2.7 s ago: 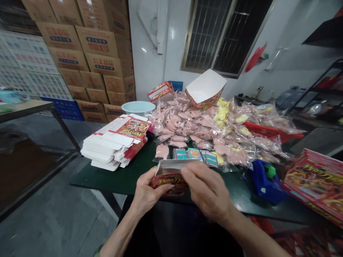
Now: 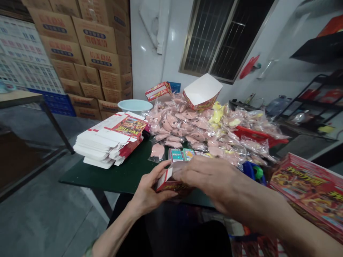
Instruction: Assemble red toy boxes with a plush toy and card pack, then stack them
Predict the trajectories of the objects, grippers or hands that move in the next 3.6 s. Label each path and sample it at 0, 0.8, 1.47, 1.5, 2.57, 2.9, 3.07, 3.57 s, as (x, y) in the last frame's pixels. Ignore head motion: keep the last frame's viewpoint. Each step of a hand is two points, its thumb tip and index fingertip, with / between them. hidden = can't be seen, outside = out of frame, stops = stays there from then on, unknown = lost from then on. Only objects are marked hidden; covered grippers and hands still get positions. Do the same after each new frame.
red toy box: (173, 183) (170, 177) (165, 171) (168, 170) (173, 180) stops
bagged pink and yellow plush toy: (180, 171) (171, 168) hidden hidden (172, 181) hidden hidden hidden
left hand: (177, 193)/(171, 162) (172, 184)/(164, 159) (161, 178)/(148, 160) (162, 178)/(151, 161) (153, 178)/(150, 162) (155, 171)/(157, 171) (161, 173)/(160, 169) (162, 170)/(163, 170)
right hand: (196, 182)/(182, 193) (180, 185)/(175, 170) (195, 176)/(200, 165) (193, 176)/(199, 164) (191, 183)/(196, 169) (188, 185)/(187, 173) (189, 179)/(189, 173) (191, 178)/(185, 172)

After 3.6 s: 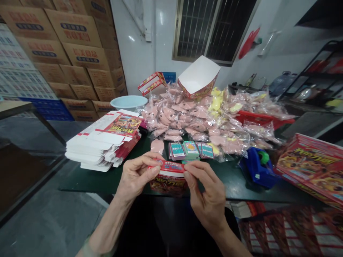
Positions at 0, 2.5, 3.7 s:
red toy box: (169, 178) (163, 167) (166, 171)
left hand: (158, 170)/(159, 170) (163, 165)/(156, 157) (163, 172)/(171, 162)
right hand: (190, 176)/(183, 170) (260, 179)/(257, 183) (167, 167)/(183, 156)

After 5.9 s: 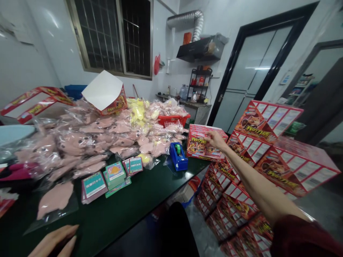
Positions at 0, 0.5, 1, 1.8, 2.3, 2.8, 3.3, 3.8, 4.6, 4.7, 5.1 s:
red toy box: outside outside outside outside (18, 237) (58, 222) (82, 220) (71, 236) (90, 224) (89, 223) (86, 226)
right hand: (204, 135)/(206, 135) (203, 143)/(209, 132) (162, 150)/(164, 147) outside unknown

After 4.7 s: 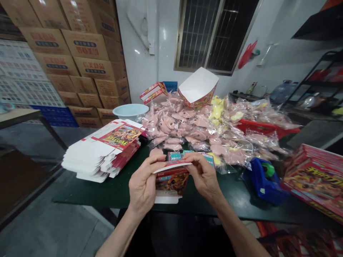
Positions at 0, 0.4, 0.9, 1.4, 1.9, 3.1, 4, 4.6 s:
red toy box: (170, 181) (170, 187) (172, 189) (175, 185) (172, 181) (169, 182) (164, 186) (164, 191)
left hand: (156, 169)/(167, 166) (153, 178)/(167, 170) (164, 178)/(171, 177) (167, 184)/(174, 174) (165, 174)/(167, 166) (166, 173)/(165, 164) (165, 179)/(160, 167) (164, 184)/(170, 174)
right hand: (190, 164)/(187, 165) (187, 170)/(187, 167) (188, 174)/(181, 169) (190, 173)/(182, 166) (194, 179)/(200, 158) (278, 186)/(278, 186) (175, 184)/(195, 163) (172, 177)/(189, 172)

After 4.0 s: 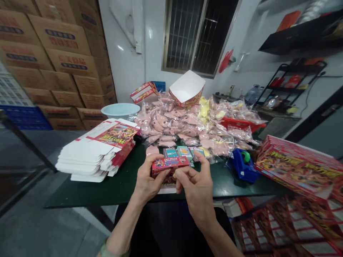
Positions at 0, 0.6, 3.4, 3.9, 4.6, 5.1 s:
red toy box: (170, 171) (171, 175) hidden hidden (176, 182) (183, 196)
bagged pink and yellow plush toy: hidden hidden (208, 127) (211, 124) (209, 150) (197, 168)
left hand: (167, 169)/(162, 158) (167, 172)/(173, 163) unknown
right hand: (178, 169)/(193, 152) (175, 165)/(188, 160) (207, 131)/(208, 128) (211, 125)/(213, 123) (219, 151)/(218, 148) (206, 164)/(198, 158)

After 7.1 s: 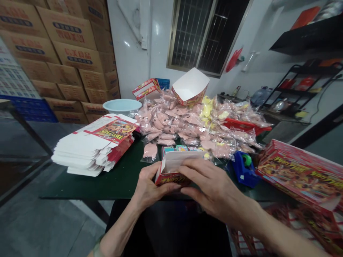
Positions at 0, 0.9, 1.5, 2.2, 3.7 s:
red toy box: (176, 176) (139, 168) (140, 172) (140, 171) (152, 179)
bagged pink and yellow plush toy: (174, 170) hidden hidden hidden (150, 172)
bagged pink and yellow plush toy: hidden (205, 150) (216, 145) hidden hidden
teal card pack: (182, 148) (182, 148) (182, 148) (183, 149) (157, 167)
left hand: (178, 185)/(172, 174) (142, 174)/(136, 171) (141, 175)/(138, 171) (141, 175)/(138, 171) (154, 188)/(153, 173)
right hand: (182, 185)/(177, 173) (201, 158)/(197, 160) (206, 150)/(198, 147) (186, 160)/(183, 152) (167, 167)/(153, 165)

